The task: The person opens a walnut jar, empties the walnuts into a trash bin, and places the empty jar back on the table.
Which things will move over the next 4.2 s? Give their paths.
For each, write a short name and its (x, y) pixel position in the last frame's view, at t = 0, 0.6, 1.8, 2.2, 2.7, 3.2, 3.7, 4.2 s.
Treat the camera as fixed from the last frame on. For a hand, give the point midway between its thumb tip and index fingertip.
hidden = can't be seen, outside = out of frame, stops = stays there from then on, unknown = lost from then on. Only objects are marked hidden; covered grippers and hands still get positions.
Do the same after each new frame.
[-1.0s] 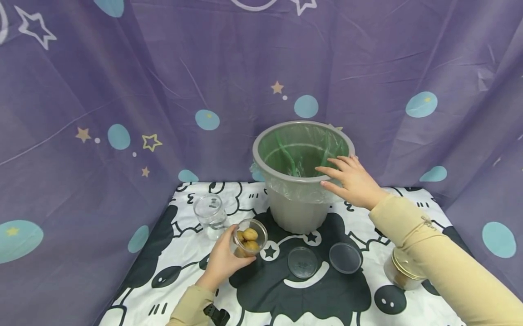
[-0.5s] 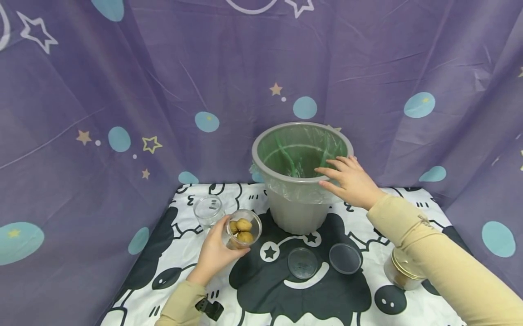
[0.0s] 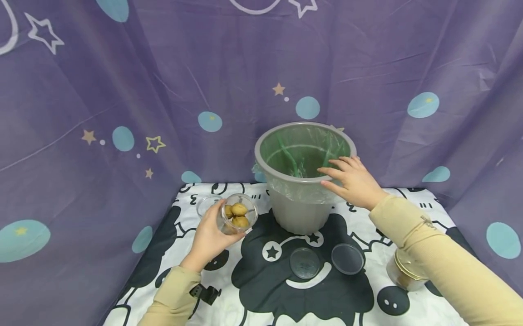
clear plastic jar: (238, 215) (239, 192) (257, 154) (260, 151) (263, 148) (266, 148) stops
bunch of walnuts: (238, 216) (239, 194) (254, 160) (256, 155) (260, 153) (264, 153) (263, 154) (279, 162)
left hand: (228, 216) (231, 194) (246, 155) (248, 152) (253, 148) (258, 146) stops

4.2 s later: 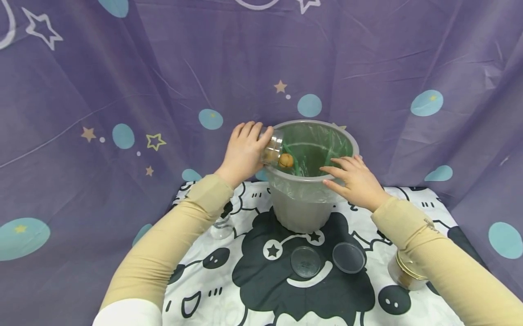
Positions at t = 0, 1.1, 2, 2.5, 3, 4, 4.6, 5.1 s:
clear plastic jar: (269, 147) (274, 147) (271, 146) (268, 149) (258, 154) (246, 167) (242, 186) (242, 200)
bunch of walnuts: (280, 160) (295, 173) hidden hidden hidden hidden hidden hidden
left hand: (260, 144) (264, 141) (262, 145) (257, 150) (247, 153) (237, 168) (233, 188) (234, 201)

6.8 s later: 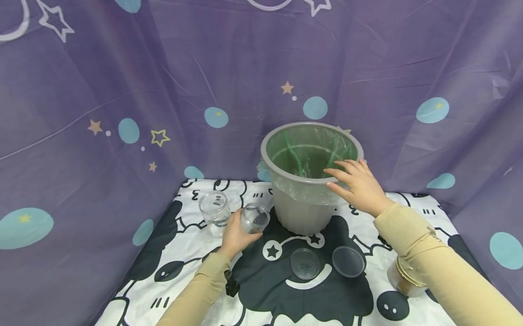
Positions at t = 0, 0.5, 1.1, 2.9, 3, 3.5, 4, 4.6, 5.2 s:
clear plastic jar: (254, 221) (253, 224) (251, 229) (242, 233) stops
left hand: (247, 221) (246, 225) (244, 228) (235, 234) (235, 234) (232, 233) (227, 231) (231, 223) (254, 230)

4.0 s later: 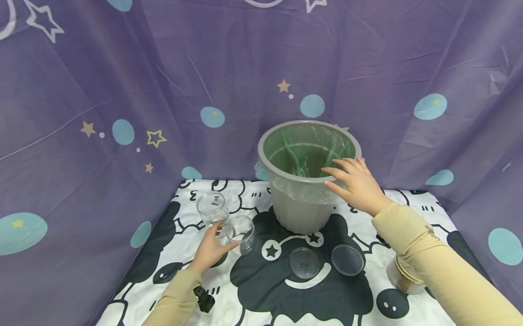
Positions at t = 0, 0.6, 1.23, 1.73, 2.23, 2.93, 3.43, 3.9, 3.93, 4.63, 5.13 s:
left hand: (225, 232) (229, 224) (252, 231) (267, 238) (282, 242) (295, 244) (303, 245) (314, 244) (315, 244) (321, 243) (322, 243)

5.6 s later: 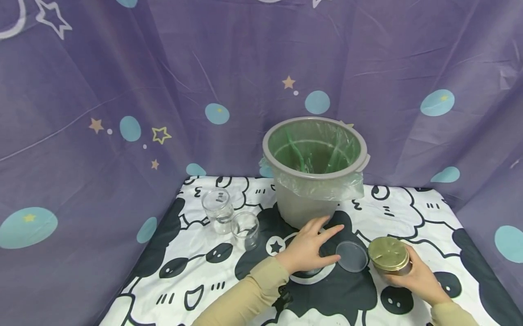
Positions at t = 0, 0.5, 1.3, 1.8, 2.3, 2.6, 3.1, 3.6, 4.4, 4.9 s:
jar with gold lid: (391, 258) (370, 257) (351, 256) (347, 254) (347, 254) (344, 254) (342, 254) (340, 255) (335, 250) (333, 255)
left hand: (335, 241) (346, 248) (350, 255) (349, 256) (348, 258) (347, 259) (345, 255) (342, 250) (335, 240) (334, 259)
right hand: (384, 259) (362, 258) (343, 257) (338, 256) (335, 256) (332, 256) (329, 256) (326, 256) (325, 251) (325, 255)

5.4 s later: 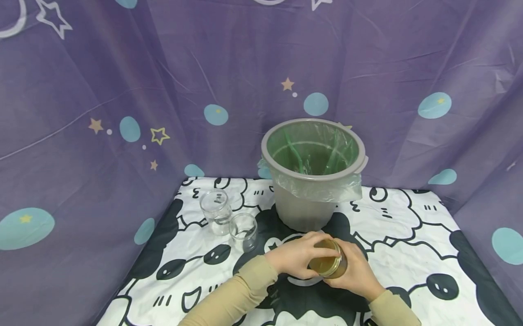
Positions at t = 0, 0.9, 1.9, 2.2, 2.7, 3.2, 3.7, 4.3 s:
left hand: (324, 266) (326, 262) (328, 250) (326, 260) (322, 265) (324, 259) (325, 248) (324, 252)

